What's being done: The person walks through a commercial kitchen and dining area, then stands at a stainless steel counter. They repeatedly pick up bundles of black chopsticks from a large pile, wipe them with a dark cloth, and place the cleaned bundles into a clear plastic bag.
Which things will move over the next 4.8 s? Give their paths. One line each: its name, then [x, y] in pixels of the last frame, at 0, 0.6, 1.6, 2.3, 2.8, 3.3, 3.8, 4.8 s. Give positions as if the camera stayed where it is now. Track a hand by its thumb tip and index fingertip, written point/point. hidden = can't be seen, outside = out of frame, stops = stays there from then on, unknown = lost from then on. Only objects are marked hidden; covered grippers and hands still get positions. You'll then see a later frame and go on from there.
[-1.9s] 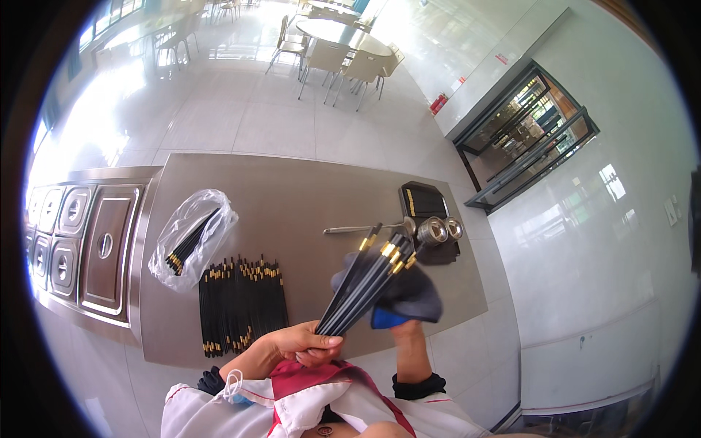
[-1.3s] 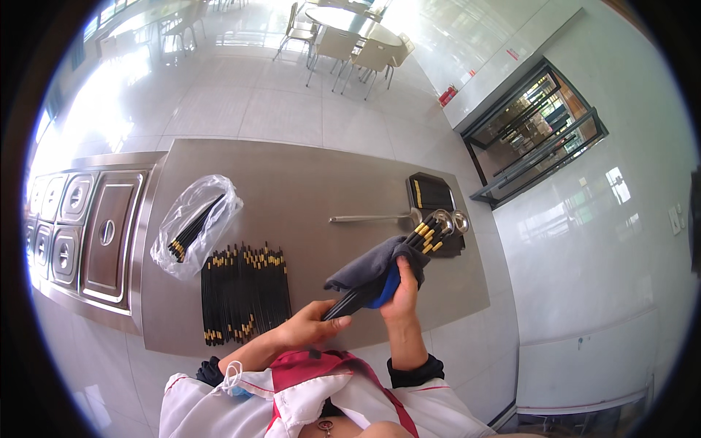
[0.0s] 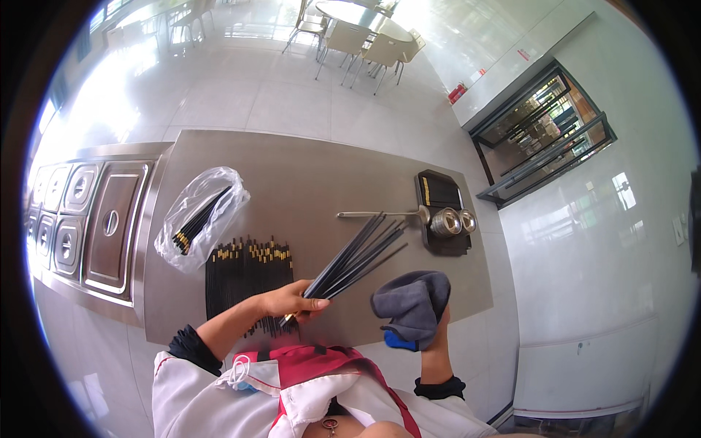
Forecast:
bundle of black gold-banded chopsticks: [340, 272] [365, 285] [358, 282] [362, 283] [363, 284] [363, 286] [372, 293] [359, 286]
gray and blue cloth: [411, 307] [372, 294] [373, 292] [380, 291] [388, 289] [386, 299] [426, 260] [410, 288]
left hand: [328, 304]/[331, 304] [350, 331]/[354, 341] [351, 325]/[363, 320] [354, 319]/[368, 320] [356, 324]/[366, 323] [354, 321]/[365, 319] [357, 329]/[365, 332] [347, 322]/[352, 331]
right hand: [424, 291]/[411, 285] [370, 298]/[368, 290] [382, 287]/[362, 267] [378, 293]/[373, 293] [386, 290]/[387, 276] [374, 306]/[372, 295] [435, 252]/[439, 238] [418, 269]/[403, 261]

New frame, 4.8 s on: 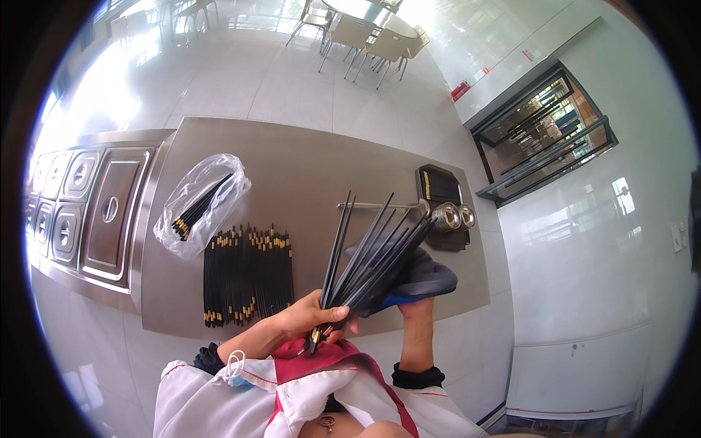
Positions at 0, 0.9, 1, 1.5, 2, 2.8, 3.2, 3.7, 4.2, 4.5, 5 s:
bundle of black gold-banded chopsticks: [360, 274] [369, 269] [353, 275] [329, 268] [311, 245] [254, 238] [185, 173] [203, 202] stops
gray and blue cloth: [411, 278] [360, 267] [349, 281] [352, 294] [369, 303] [313, 304] [319, 297] [321, 299] [323, 304] [323, 305] [333, 310]
left hand: [349, 309]/[352, 319] [325, 293]/[325, 256] [341, 293]/[340, 253] [320, 222]/[316, 242] [265, 177]/[269, 202] [219, 191]/[225, 210] [194, 144]/[191, 157] [225, 188]/[218, 187] [216, 190]/[207, 174] [262, 265]/[245, 259] [297, 291]/[266, 262]
right hand: [419, 260]/[404, 251] [349, 275]/[349, 265] [341, 277]/[339, 270] [333, 290]/[336, 286] [371, 300]/[363, 294] [317, 301]/[312, 294] [328, 293]/[322, 287] [330, 293]/[324, 288] [335, 295]/[327, 290] [332, 296]/[327, 291] [339, 298]/[334, 295]

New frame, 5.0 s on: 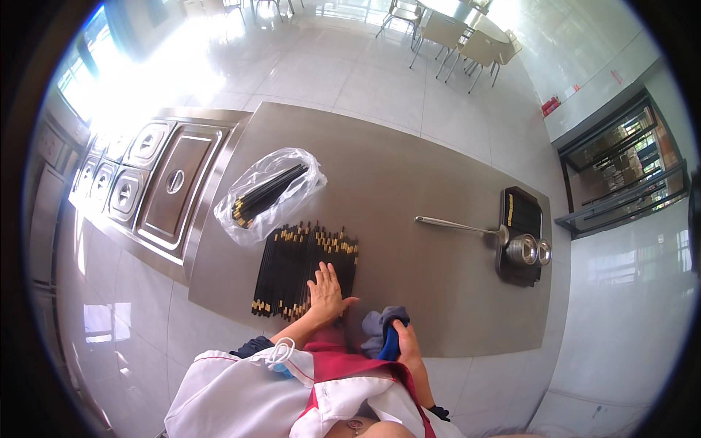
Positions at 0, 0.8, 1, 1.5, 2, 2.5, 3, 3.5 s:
gray and blue cloth: [383, 332] [403, 325] [415, 308] [416, 291] stops
bundle of black gold-banded chopsticks: hidden [348, 271] [346, 273] [347, 278] [375, 296] [383, 286] [378, 267] [376, 320]
single black chopstick: hidden hidden hidden hidden [389, 284] [450, 258] hidden hidden
left hand: [354, 299]/[329, 264] [350, 305]/[326, 281] [347, 304]/[332, 290] [332, 299]/[330, 295] [366, 319]/[357, 312] [371, 304]/[377, 310] [386, 300]/[386, 295] [381, 298]/[379, 292]
right hand: [394, 318]/[390, 313] [404, 314]/[401, 315] [416, 299]/[418, 299] [416, 279]/[422, 277] [417, 258]/[413, 259] [461, 295]/[464, 294] [384, 325]/[391, 305] [360, 305]/[367, 305]

